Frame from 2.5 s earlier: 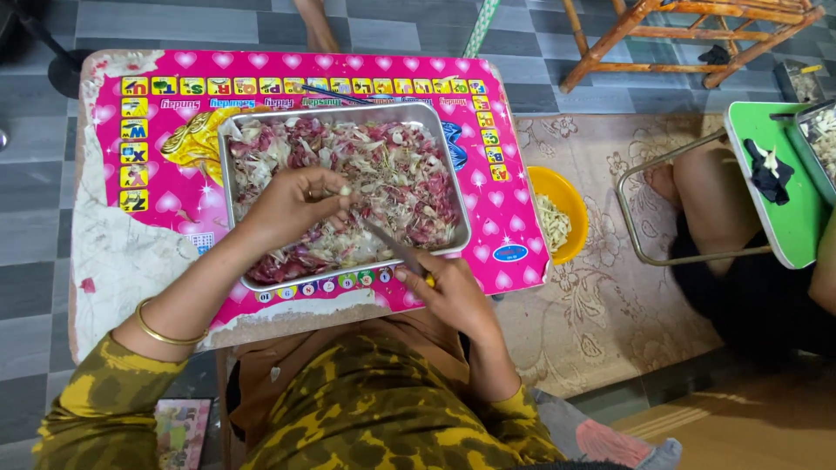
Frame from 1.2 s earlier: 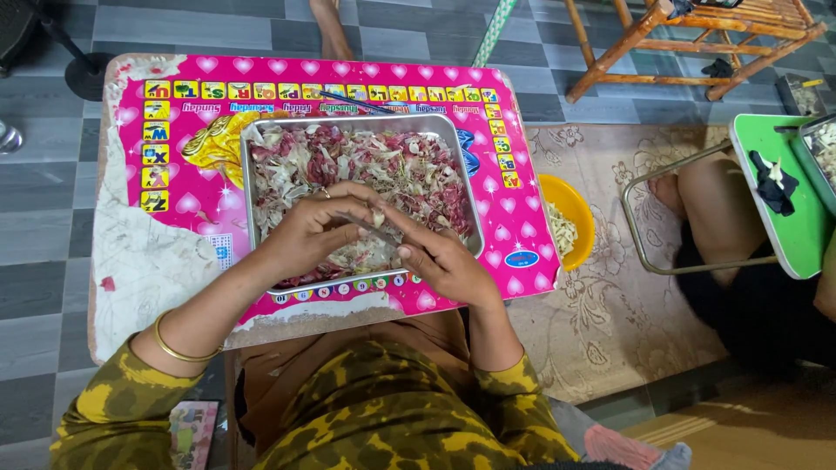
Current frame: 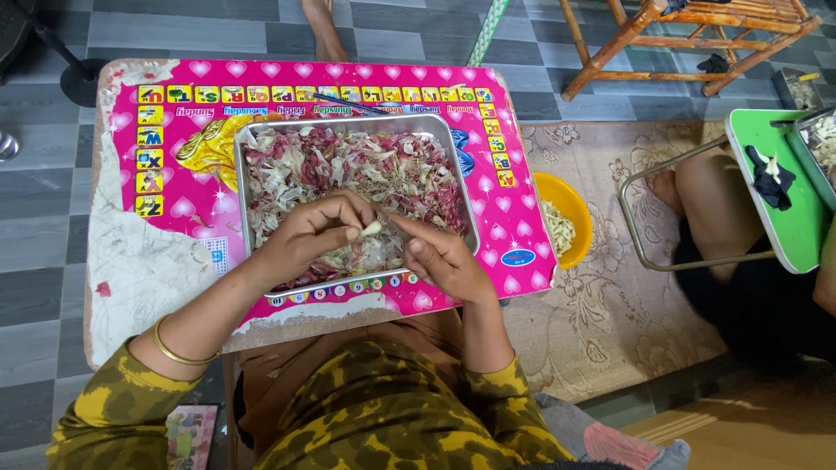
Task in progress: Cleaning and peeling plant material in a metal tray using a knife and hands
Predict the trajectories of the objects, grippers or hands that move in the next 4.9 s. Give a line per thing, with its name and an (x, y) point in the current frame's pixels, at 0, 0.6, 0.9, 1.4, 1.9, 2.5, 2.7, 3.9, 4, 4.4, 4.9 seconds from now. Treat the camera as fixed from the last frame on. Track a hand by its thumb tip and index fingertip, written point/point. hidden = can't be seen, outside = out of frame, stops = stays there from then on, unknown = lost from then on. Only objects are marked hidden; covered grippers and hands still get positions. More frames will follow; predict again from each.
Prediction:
small knife with yellow handle: (402, 242) (399, 243) (398, 240) (394, 238) (396, 229) (387, 233) (389, 224) (379, 232) stops
garlic clove: (371, 228) (372, 215) (375, 209) (363, 201) (364, 212) (365, 205) (365, 213) (360, 206) stops
left hand: (355, 231)/(354, 239) (355, 224)/(364, 234) (360, 224)/(379, 204) (352, 217)/(362, 198) (352, 226)/(365, 203) (353, 222)/(365, 199) (353, 224)/(365, 207) (343, 221)/(352, 197) (345, 222)/(355, 202) stops
right hand: (414, 243)/(386, 215) (399, 252)/(385, 202) (401, 239)/(386, 197) (397, 240)/(386, 189) (397, 236)/(369, 197) (387, 244)/(364, 193) (393, 231)/(369, 195) (377, 243)/(360, 186) (381, 242)/(360, 200) (378, 246)/(355, 195) (384, 244)/(364, 207)

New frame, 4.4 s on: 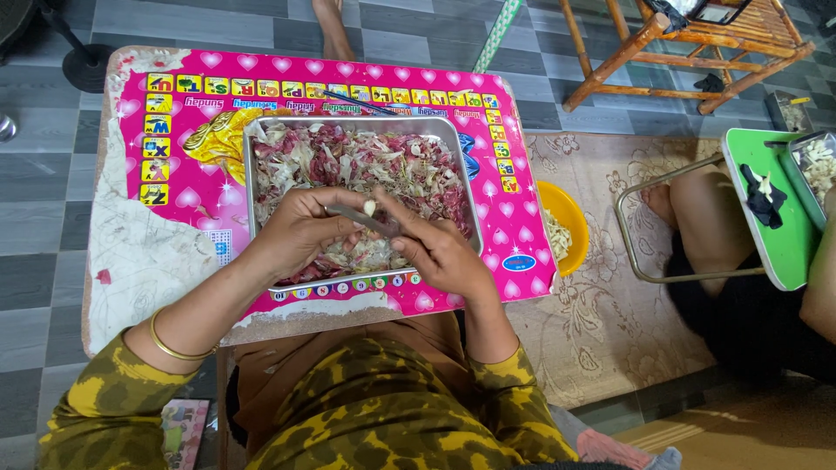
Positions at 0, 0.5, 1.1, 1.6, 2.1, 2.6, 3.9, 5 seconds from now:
small knife with yellow handle: (392, 232) (394, 235) (419, 227) (392, 236) (391, 237) (392, 236) (385, 235) (376, 228)
garlic clove: (370, 208) (368, 209) (365, 205) (357, 202) (361, 205) (364, 205) (349, 192) (341, 193)
left hand: (359, 223)/(368, 208) (358, 225)/(368, 202) (357, 212)/(366, 198) (353, 217)/(352, 201) (353, 211)/(354, 198) (357, 213)/(351, 215) (341, 201)/(336, 208) (336, 196)/(322, 196)
right hand: (391, 246)/(372, 194) (394, 245)/(378, 206) (428, 216)/(406, 214) (389, 240)/(380, 194) (394, 239)/(386, 190) (395, 234)/(379, 196) (388, 238)/(383, 190) (379, 230)/(359, 204)

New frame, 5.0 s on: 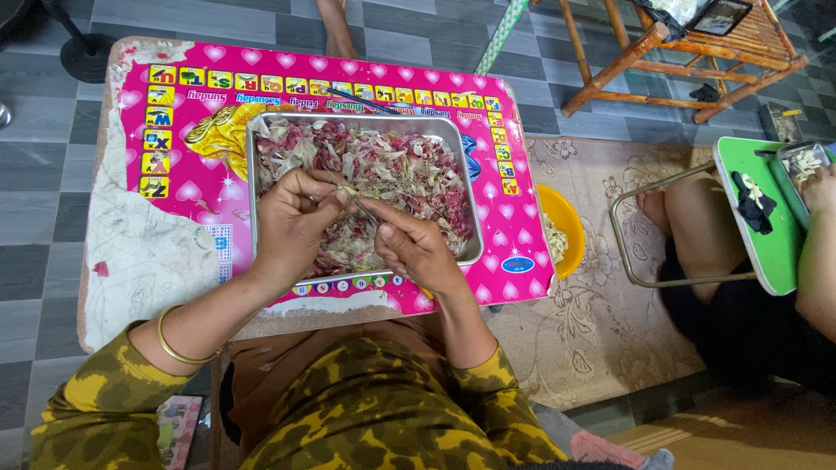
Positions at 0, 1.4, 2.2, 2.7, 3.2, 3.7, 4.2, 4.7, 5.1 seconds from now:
small knife with yellow handle: (380, 227) (373, 226) (379, 219) (377, 221) (399, 219) (388, 226) stops
garlic clove: (347, 191) (354, 195) (345, 191) (348, 184) (369, 189) (364, 199) stops
left hand: (342, 194)/(328, 194) (345, 207)/(340, 210) (338, 203)/(329, 205) (345, 196)/(335, 192) (360, 201)/(365, 187) (365, 215)/(356, 189) (361, 216)/(351, 189) (364, 211)/(359, 182) (363, 209)/(359, 186)
right hand: (384, 229)/(364, 203) (367, 234)/(361, 190) (379, 210)/(368, 175) (380, 229)/(380, 180) (407, 223)/(390, 183) (393, 229)/(374, 198) (393, 239)/(372, 197) (400, 230)/(377, 196) (394, 230)/(372, 195)

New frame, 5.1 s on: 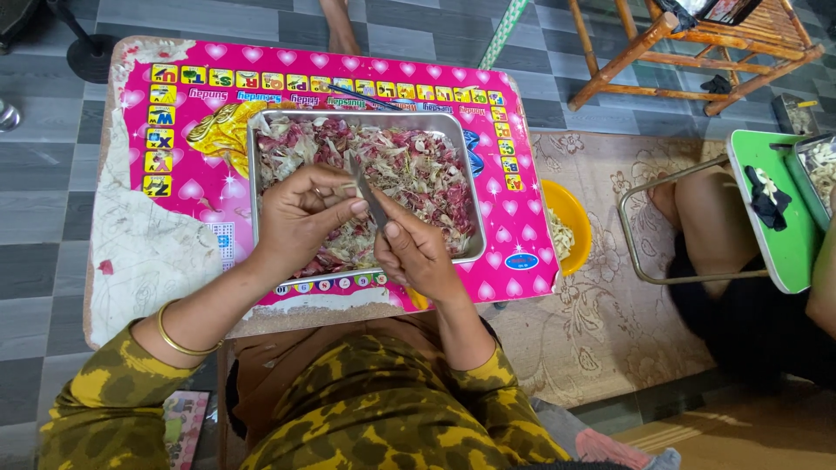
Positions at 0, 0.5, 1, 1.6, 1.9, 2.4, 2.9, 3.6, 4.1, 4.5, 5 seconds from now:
small knife with yellow handle: (384, 223) (388, 227) (403, 219) (408, 223) (402, 221) (398, 219) (401, 216) (394, 225) (395, 211) (407, 213) (397, 220)
garlic clove: (358, 196) (362, 199) (371, 196) (375, 182) (374, 188) (367, 183) (370, 190) (370, 191) (367, 191) (365, 188) (369, 194)
left hand: (361, 205)/(356, 182) (356, 202)/(357, 187) (358, 205)/(353, 154) (359, 191)/(368, 180) (363, 203)/(371, 190) (353, 201)/(357, 187) (354, 203)/(362, 188) (363, 205)/(365, 204) (369, 213)/(366, 180) (357, 206)/(366, 190) (356, 209)/(368, 187)
right hand: (393, 226)/(370, 191) (396, 230)/(378, 185) (395, 222)/(387, 161) (414, 220)/(398, 177) (405, 222)/(389, 179) (401, 221)/(391, 183) (406, 221)/(387, 184) (392, 230)/(384, 183) (399, 222)/(386, 186) (401, 218)/(403, 171) (394, 230)/(379, 184)

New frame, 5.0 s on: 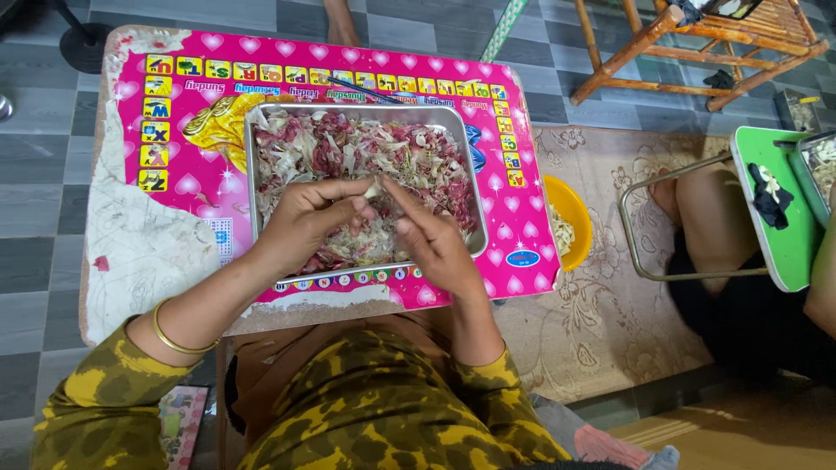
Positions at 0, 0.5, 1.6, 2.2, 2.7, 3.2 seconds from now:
small knife with yellow handle: (400, 218) (408, 220) (389, 208) (395, 215) (446, 198) (386, 219)
right hand: (397, 228)/(382, 181) (407, 230)/(400, 180) (392, 216)/(377, 183) (398, 220)/(389, 170) (455, 196)/(445, 196) (385, 231)/(384, 182)

